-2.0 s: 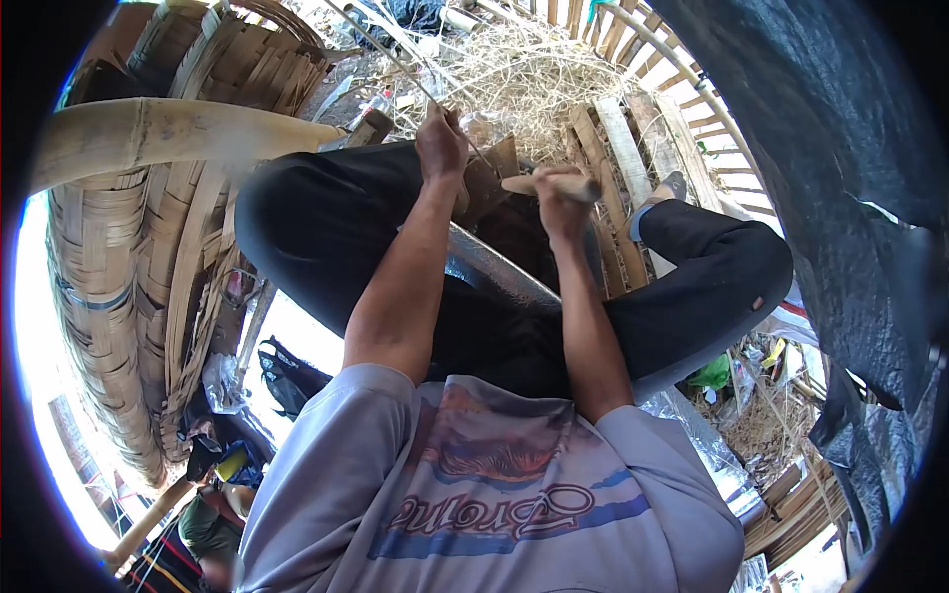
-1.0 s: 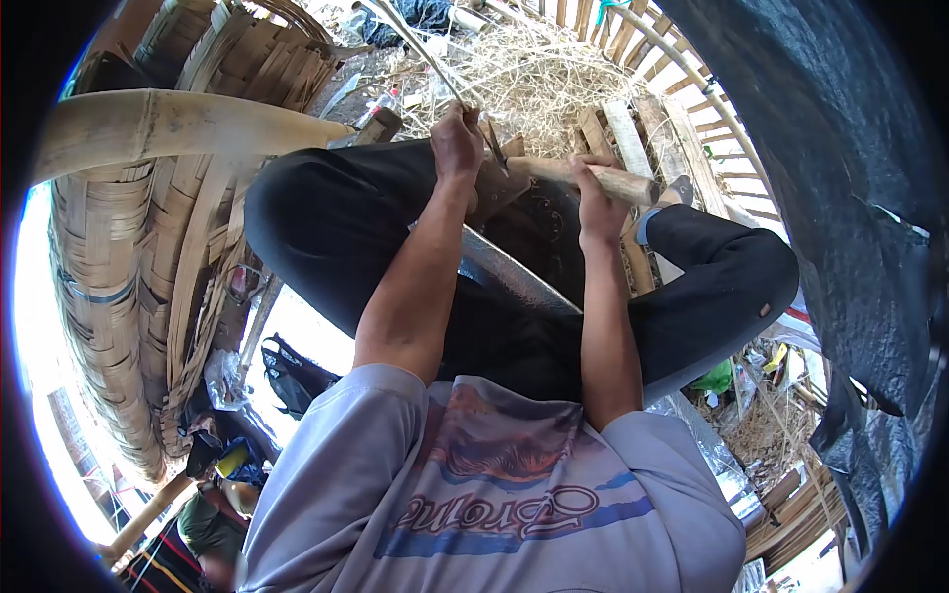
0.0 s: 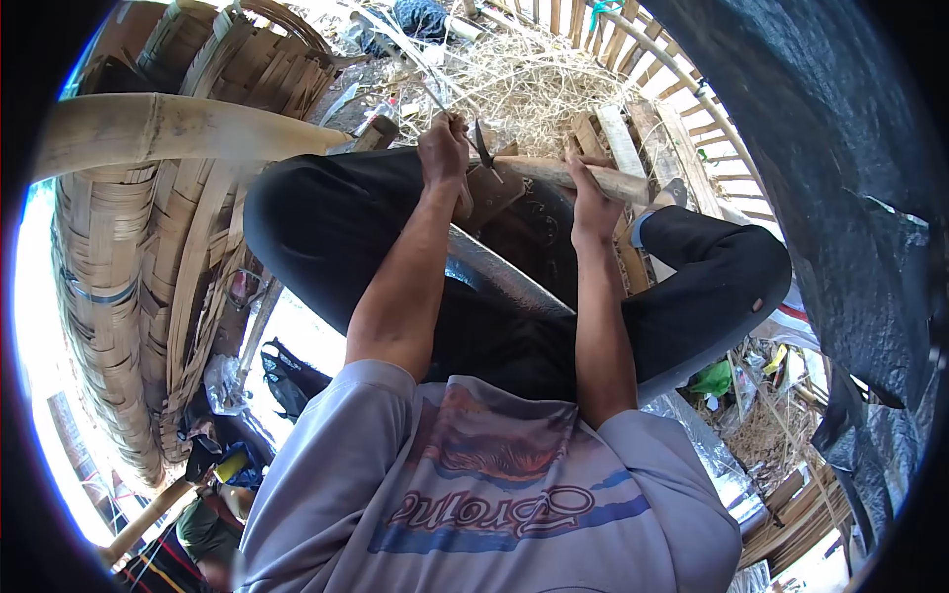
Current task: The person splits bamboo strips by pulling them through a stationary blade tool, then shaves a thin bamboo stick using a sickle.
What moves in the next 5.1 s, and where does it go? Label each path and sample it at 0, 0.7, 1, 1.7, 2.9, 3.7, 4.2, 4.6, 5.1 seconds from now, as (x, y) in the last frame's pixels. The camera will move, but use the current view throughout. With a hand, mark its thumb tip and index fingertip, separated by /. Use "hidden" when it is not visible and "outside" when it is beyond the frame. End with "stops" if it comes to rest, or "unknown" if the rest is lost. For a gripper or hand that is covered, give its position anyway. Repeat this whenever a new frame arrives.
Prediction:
wooden-handled sickle: (546, 169) (552, 168) (550, 165) (549, 166) (554, 184) (566, 178) (516, 223) (494, 219) (513, 152)
thin bamboo stick: (437, 98) (450, 95) (444, 94) (459, 92) (460, 87) (437, 85) (431, 88) (428, 80) (452, 83)
left hand: (458, 119)/(458, 120) (472, 117)/(469, 121) (466, 119)/(464, 123) (479, 117)/(475, 122) (486, 122)/(482, 114) (449, 114)/(456, 118) (436, 146)/(440, 153) (443, 139)/(446, 144) (457, 157)/(457, 166)
right hand: (574, 158)/(577, 162) (576, 162)/(580, 163) (566, 154)/(571, 159) (567, 160)/(571, 164) (570, 172)/(575, 173) (634, 207)/(659, 212) (621, 423)/(663, 363) (531, 416)/(547, 380) (509, 286)/(522, 262)

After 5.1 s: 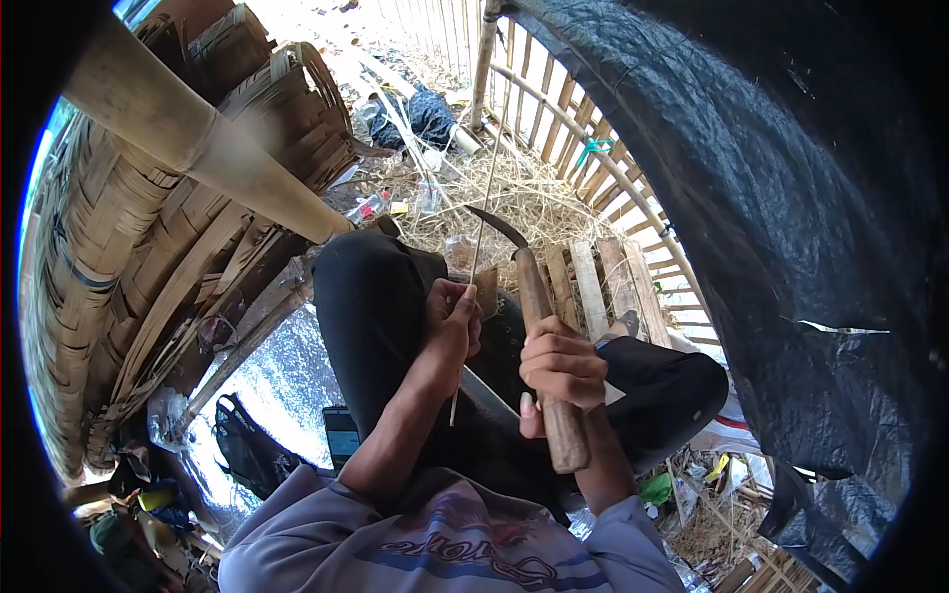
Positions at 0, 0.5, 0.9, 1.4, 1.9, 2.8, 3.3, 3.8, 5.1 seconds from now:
wooden-handled sickle: (537, 304) (524, 323) (538, 315) (548, 323) (542, 325) (555, 333) (549, 330) (554, 335) (568, 324)
thin bamboo stick: (482, 222) (485, 227) (488, 224) (504, 234) (496, 237) (497, 241) (491, 246) (500, 245) (507, 246)
left hand: (473, 287)/(471, 294) (476, 289)/(474, 295) (480, 291)/(478, 297) (488, 298)/(484, 307) (483, 295)/(482, 304) (484, 303)/(487, 309) (484, 303)/(492, 309) (492, 306)/(500, 312) (496, 307)/(505, 312)
right hand: (518, 400)/(532, 385) (518, 429)/(527, 420) (538, 413)/(544, 403) (557, 414)/(563, 405) (549, 416)/(554, 406) (574, 426)/(579, 407) (561, 410)/(566, 401) (557, 417)/(565, 408) (583, 404)/(588, 385)

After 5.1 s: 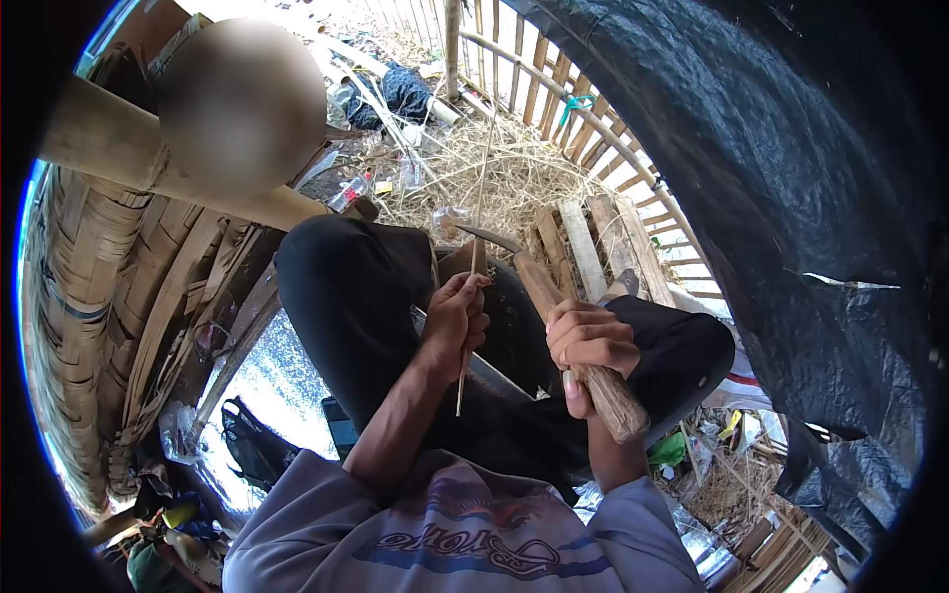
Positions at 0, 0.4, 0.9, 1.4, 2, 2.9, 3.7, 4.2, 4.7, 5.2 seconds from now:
wooden-handled sickle: (543, 291) (548, 280) (542, 281) (537, 286) (664, 290) (669, 290) (611, 260) (616, 254) (590, 269) (555, 280)
thin bamboo stick: (479, 212) (490, 213) (487, 223) (487, 228) (488, 224) (492, 234) (504, 228) (480, 228) (482, 217) (482, 217)
left hand: (474, 278)/(485, 282) (481, 282)/(492, 287) (480, 285)/(489, 286) (480, 278)/(494, 285) (497, 283)/(497, 276) (503, 283)/(504, 278) (503, 277)/(512, 276) (485, 274)/(498, 282) (487, 274)/(497, 286) (489, 278)/(492, 291)
right hand: (566, 380)/(571, 358) (548, 367)/(555, 349) (525, 366)/(532, 351) (509, 372)/(520, 363) (660, 265)/(655, 277) (688, 275)/(692, 284) (662, 251)/(654, 254) (657, 256)/(677, 234) (660, 319)/(683, 258) (571, 331)/(597, 319)

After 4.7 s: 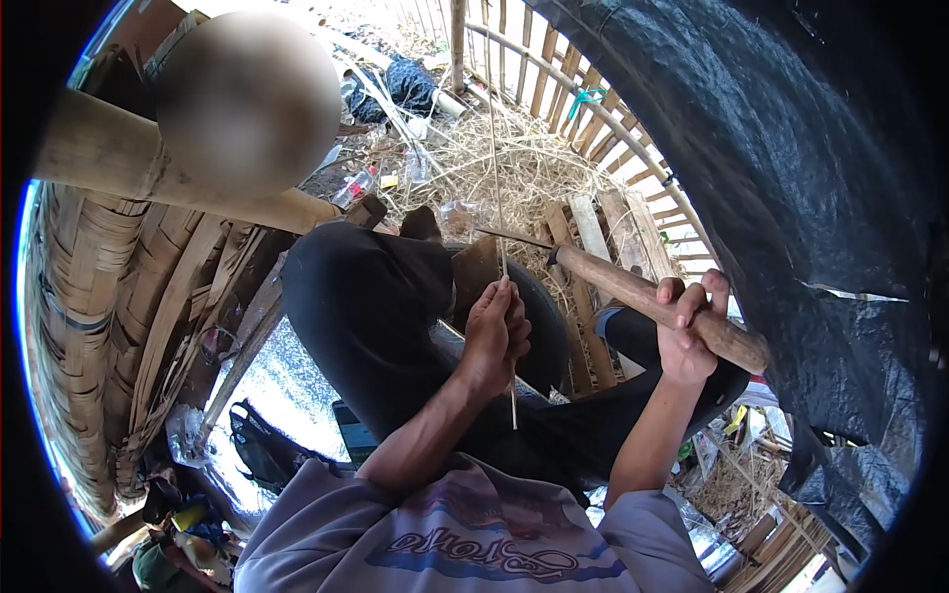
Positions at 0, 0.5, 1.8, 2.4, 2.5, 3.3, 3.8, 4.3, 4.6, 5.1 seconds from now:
wooden-handled sickle: (615, 282) (581, 294) (564, 252) (563, 243) (562, 241) (549, 250) (539, 250) (560, 248) (582, 235) (575, 253)
thin bamboo stick: (500, 222) (500, 222) (497, 206) (524, 183) (522, 181) (502, 183) (473, 154) (516, 174) (528, 182) (509, 183)
left hand: (505, 281)/(516, 294) (507, 285)/(510, 299) (505, 275)/(512, 292) (538, 288)/(544, 301) (539, 286)/(543, 294) (536, 293)/(534, 295) (535, 300)/(536, 298) (543, 291)/(540, 285) (553, 294)/(550, 284) (545, 313)/(535, 313)
right hand: (684, 335)/(708, 272) (595, 345)/(622, 334) (529, 268)/(540, 265) (531, 262)/(531, 252) (531, 259)/(534, 259) (526, 275)/(542, 282) (506, 273)/(523, 271) (523, 263)/(530, 252) (542, 262)/(547, 246) (543, 283)/(547, 265)

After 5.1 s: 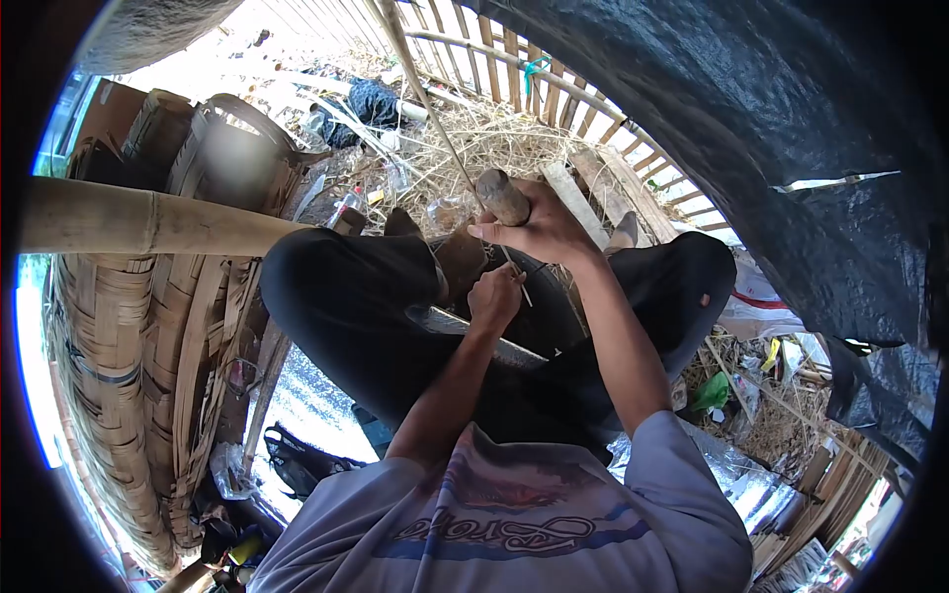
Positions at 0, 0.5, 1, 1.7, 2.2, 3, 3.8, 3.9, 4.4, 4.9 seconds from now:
wooden-handled sickle: (506, 200) (492, 218) (472, 238) (452, 271) (451, 270) (577, 207) (533, 258) (525, 276) (533, 291) (571, 285)
thin bamboo stick: (458, 163) (472, 135) (490, 94) (426, 59) (333, 58) (405, 169) (420, 223) (432, 226) (440, 226) (368, 130)
left hand: (523, 274)/(515, 277) (502, 277)/(496, 268) (415, 171)/(384, 132) outside (316, 8)/(330, 16) (420, 189)/(408, 186) (443, 236)/(433, 235) (446, 240)/(433, 239) (454, 242)/(442, 240) (186, 27)/(186, 11)
right hand: (479, 234)/(486, 219) (472, 248)/(484, 240) (469, 261)/(475, 247) (450, 293)/(461, 276) (453, 287)/(458, 271) (666, 163)/(678, 142) (571, 223)/(591, 217) (541, 240)/(561, 241) (537, 262)/(554, 261) (604, 246)/(612, 253)

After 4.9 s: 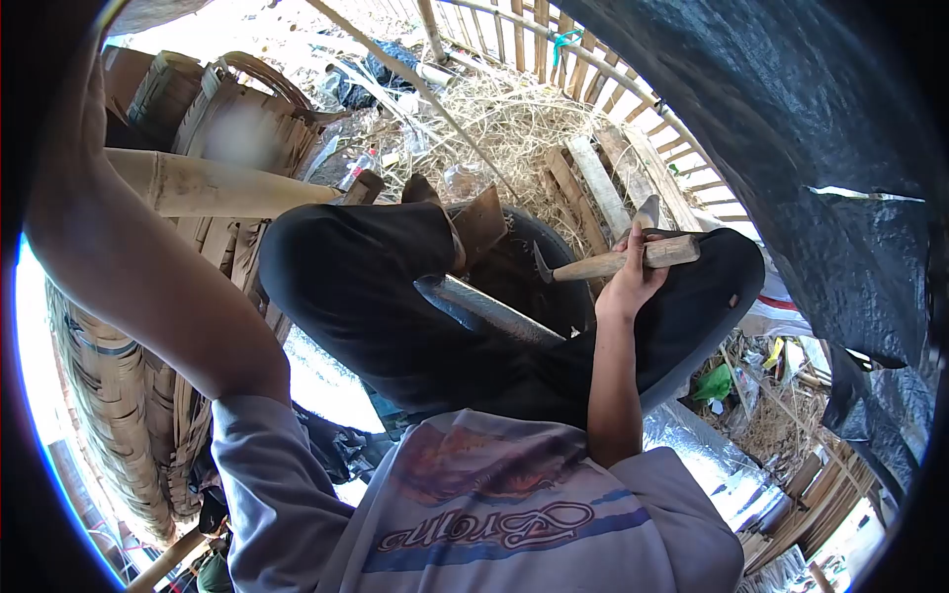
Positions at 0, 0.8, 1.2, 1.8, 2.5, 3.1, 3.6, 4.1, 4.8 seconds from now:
wooden-handled sickle: (601, 265) (581, 240) (534, 172) (520, 203) (522, 189) (525, 210) (526, 208) (525, 209) (517, 207)
thin bamboo stick: (415, 82) (354, 86) (309, 107) (309, 106) (303, 110) (312, 109) (310, 114) (303, 114) (302, 120)
left hand: outside (360, 78)/(353, 79) (311, 98)/(313, 92) (310, 98)/(305, 108) (298, 100)/(291, 95) (299, 97)/(294, 97) (303, 103)/(298, 102) (298, 102)/(289, 102) (292, 108)/(284, 109)
right hand: (637, 229)/(643, 237) (593, 214)/(606, 215) (585, 148)/(613, 141) (533, 180)/(552, 179) (543, 173)/(563, 172) (519, 195)/(532, 193) (538, 185)/(552, 187) (529, 186)/(543, 188) (524, 188)/(537, 190)

